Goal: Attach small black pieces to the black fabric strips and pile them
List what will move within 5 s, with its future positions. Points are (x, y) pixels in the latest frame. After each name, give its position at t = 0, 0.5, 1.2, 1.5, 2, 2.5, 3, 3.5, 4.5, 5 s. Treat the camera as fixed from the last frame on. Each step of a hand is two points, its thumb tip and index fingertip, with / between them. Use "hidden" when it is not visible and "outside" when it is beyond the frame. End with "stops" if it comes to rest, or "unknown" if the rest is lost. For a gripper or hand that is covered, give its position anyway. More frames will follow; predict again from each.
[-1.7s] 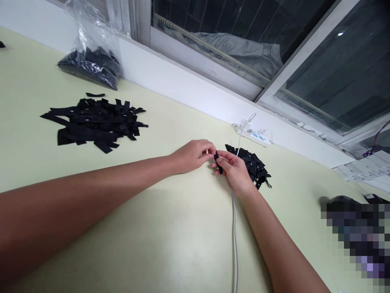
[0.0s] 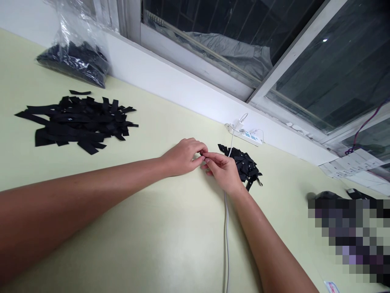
black fabric strip: (203, 154) (206, 151) (202, 145) (203, 145) (203, 146) (211, 161) (208, 161) (207, 160) (203, 157) (208, 153)
left hand: (203, 157)/(206, 157) (200, 148)/(202, 149) (194, 142)/(197, 143) (195, 143)/(199, 144) (196, 144)/(199, 145) (206, 157)/(207, 161) (205, 156)/(206, 159) (205, 158)/(206, 159) (204, 160)/(204, 160) (206, 158)/(211, 151)
right hand: (205, 159)/(201, 156) (211, 157)/(209, 148) (192, 168)/(187, 167) (197, 170)/(194, 172) (202, 168)/(199, 169) (215, 156)/(217, 155) (213, 158)/(213, 156) (207, 160)/(211, 156) (205, 161)/(211, 157) (214, 157)/(216, 154)

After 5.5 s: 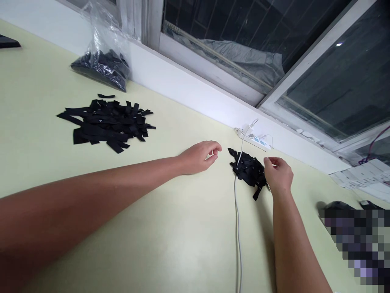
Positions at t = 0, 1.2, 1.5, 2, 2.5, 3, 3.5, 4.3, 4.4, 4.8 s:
black fabric strip: hidden hidden (163, 122) (216, 159) (218, 162) (215, 162) (217, 159) (216, 165) stops
left hand: (217, 156)/(220, 155) (148, 132)/(148, 126) (161, 128)/(161, 125) (220, 152)/(219, 153) (222, 161)/(216, 162) (218, 163)/(218, 162) (216, 162)/(216, 163) (213, 166)/(219, 171) (213, 166)/(219, 171) (215, 165)/(217, 166)
right hand: (265, 159)/(266, 161) (225, 160)/(233, 169) (223, 160)/(231, 169) (214, 167)/(212, 164) (221, 163)/(220, 163) (223, 163)/(218, 161) (220, 163)/(217, 158) (219, 167)/(213, 164) (219, 167)/(213, 164) (219, 165)/(215, 162)

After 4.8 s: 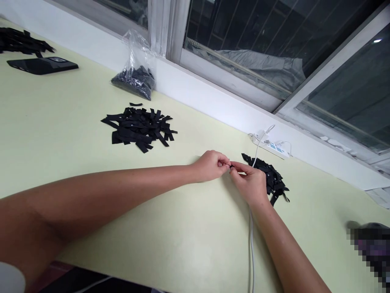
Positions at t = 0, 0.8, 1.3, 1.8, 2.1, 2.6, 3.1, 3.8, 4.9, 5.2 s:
black fabric strip: (231, 167) (229, 166) (238, 160) (234, 161) (228, 164) (225, 158) (227, 160) (226, 163) (231, 164) (232, 164)
left hand: (228, 169)/(231, 170) (231, 165)/(229, 165) (230, 165)/(229, 168) (225, 166)/(224, 170) (227, 164)/(233, 162) (225, 161)/(227, 162) (228, 161)/(230, 163) (229, 165)/(234, 167) stops
right hand: (232, 169)/(229, 165) (231, 169)/(230, 168) (239, 164)/(239, 163) (237, 164)/(236, 164) (235, 169)/(230, 168) (233, 166)/(234, 164) (234, 165)/(233, 163) (232, 167)/(231, 166) (233, 166)/(235, 165) (233, 165)/(234, 162)

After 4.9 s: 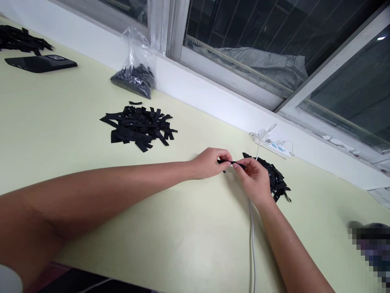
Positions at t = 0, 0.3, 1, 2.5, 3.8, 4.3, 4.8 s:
black fabric strip: (232, 163) (232, 163) (247, 157) (236, 165) (236, 164) (276, 167) hidden
left hand: (230, 164)/(232, 166) (230, 164)/(232, 166) (225, 171)/(226, 174) (232, 166)/(234, 165) (231, 164)/(234, 162) (231, 163)/(232, 163) (234, 168)/(219, 164)
right hand: (234, 165)/(236, 164) (234, 165)/(234, 161) (249, 159)/(249, 157) (232, 166)/(233, 166) (233, 165)/(235, 166) (272, 168)/(279, 164) (288, 164)/(295, 173)

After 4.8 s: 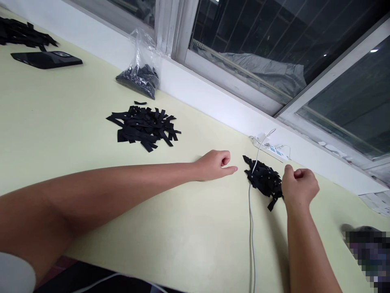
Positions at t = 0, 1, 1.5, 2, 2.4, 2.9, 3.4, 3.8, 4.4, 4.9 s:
black fabric strip: hidden hidden (204, 137) (226, 166) (224, 171) (222, 172) (219, 177) (222, 172) (221, 178) (220, 178)
left hand: (237, 170)/(223, 165) (170, 131)/(175, 129) (198, 136)/(200, 135) (229, 168)/(230, 164) (225, 174)/(224, 175) (220, 169)/(222, 169) (225, 178)/(221, 184) (224, 175)/(221, 180) (220, 181)/(219, 187) (219, 182)/(217, 188)
right hand: (288, 168)/(294, 177) (252, 168)/(266, 181) (244, 167)/(251, 175) (231, 168)/(229, 168) (226, 173)/(222, 175) (226, 172)/(224, 176) (224, 174)/(222, 178) (226, 175)/(225, 175) (224, 182)/(219, 180) (222, 182)/(218, 179)

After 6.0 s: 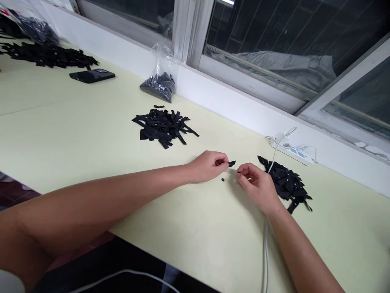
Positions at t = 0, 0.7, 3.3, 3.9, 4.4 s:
small black round piece: (239, 173) (233, 174) (228, 180) stops
left hand: (229, 166)/(226, 172) (228, 166)/(230, 164) stops

